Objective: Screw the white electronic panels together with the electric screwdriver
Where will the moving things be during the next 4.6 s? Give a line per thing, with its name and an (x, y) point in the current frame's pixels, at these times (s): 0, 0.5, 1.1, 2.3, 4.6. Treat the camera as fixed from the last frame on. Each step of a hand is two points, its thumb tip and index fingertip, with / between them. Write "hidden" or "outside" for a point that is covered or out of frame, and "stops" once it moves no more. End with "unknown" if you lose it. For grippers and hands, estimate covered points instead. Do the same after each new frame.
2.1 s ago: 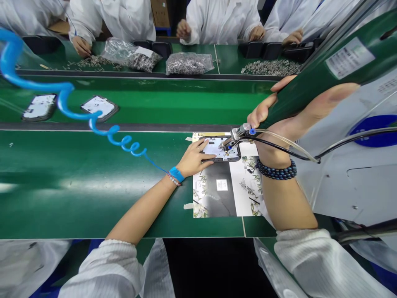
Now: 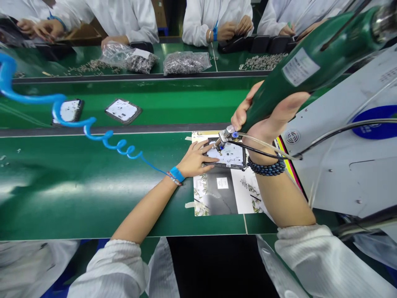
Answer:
green electric screwdriver: (298, 74) (332, 100) (298, 81) (322, 90) hidden
white panel with black frame: (226, 153) (219, 149) (218, 151) (225, 157) (274, 79)
left hand: (213, 167)/(218, 162) (212, 163)/(216, 160) (213, 164)/(217, 161) (215, 168)/(220, 161) (164, 110)/(159, 105)

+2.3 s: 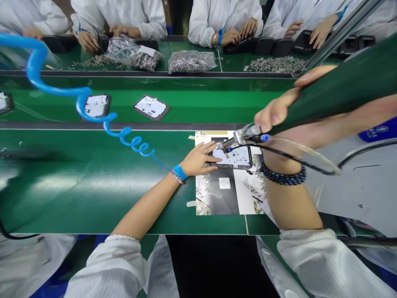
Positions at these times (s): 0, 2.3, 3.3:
green electric screwdriver: (338, 89) hidden outside
white panel with black frame: (231, 156) (285, 78) (285, 78)
left hand: (216, 168)/(222, 161) (168, 108)/(162, 103) (176, 130)/(172, 122)

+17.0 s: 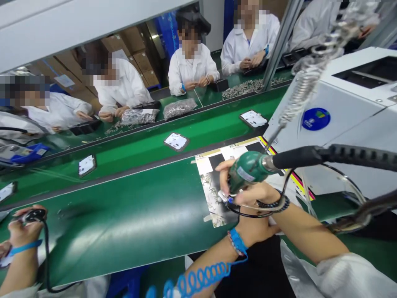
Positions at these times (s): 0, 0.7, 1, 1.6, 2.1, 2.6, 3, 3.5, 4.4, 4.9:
green electric screwdriver: (247, 171) (265, 110) (285, 112) (302, 101) (274, 83) (257, 90) (265, 92) (262, 96) (254, 94) (255, 95)
white panel with black frame: (176, 142) (176, 142) (176, 142) (190, 136) (221, 172) stops
white cloth sheet: hidden (274, 222) (265, 197) stops
left hand: (283, 226)/(278, 199) (277, 227)/(274, 211) (179, 152)/(181, 151) (175, 134)/(175, 135) (206, 163)/(207, 163) (212, 166)/(212, 162) (222, 171)/(222, 170) (222, 169)/(223, 167) (224, 171)/(222, 165) (218, 179)/(210, 160)
right hand: (250, 203)/(213, 174) (231, 116)/(237, 109) (258, 106)/(267, 107) (272, 89)/(279, 87) (243, 102)/(241, 111) (222, 115)/(230, 123) (225, 116)/(232, 123) (223, 119)/(229, 127) (217, 120)/(229, 127) (217, 124)/(228, 127)

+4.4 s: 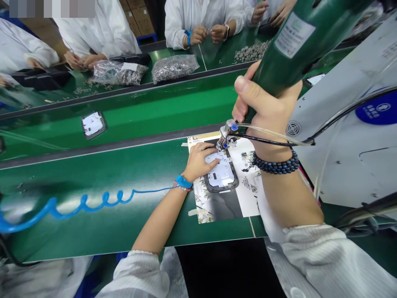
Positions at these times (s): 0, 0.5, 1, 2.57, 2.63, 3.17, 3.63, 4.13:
green electric screwdriver: (290, 50) (298, 46) (276, 79) (299, 67) (287, 66) (262, 71) (278, 84) (294, 99)
white panel with black frame: (220, 171) (220, 170) (214, 170) (209, 161) (209, 162) (208, 162) (203, 163) (202, 163)
left hand: (219, 160)/(218, 151) (211, 168)/(205, 144) (215, 169)/(207, 148) (211, 164)/(205, 148) (211, 164)/(205, 148) (211, 164)/(206, 152) (202, 155)/(204, 158) (205, 158)/(203, 147)
right hand: (231, 78)/(247, 98) (226, 89)/(245, 100) (248, 57)/(247, 70) (242, 65)/(245, 78) (230, 78)/(242, 87) (211, 94)/(224, 100) unknown

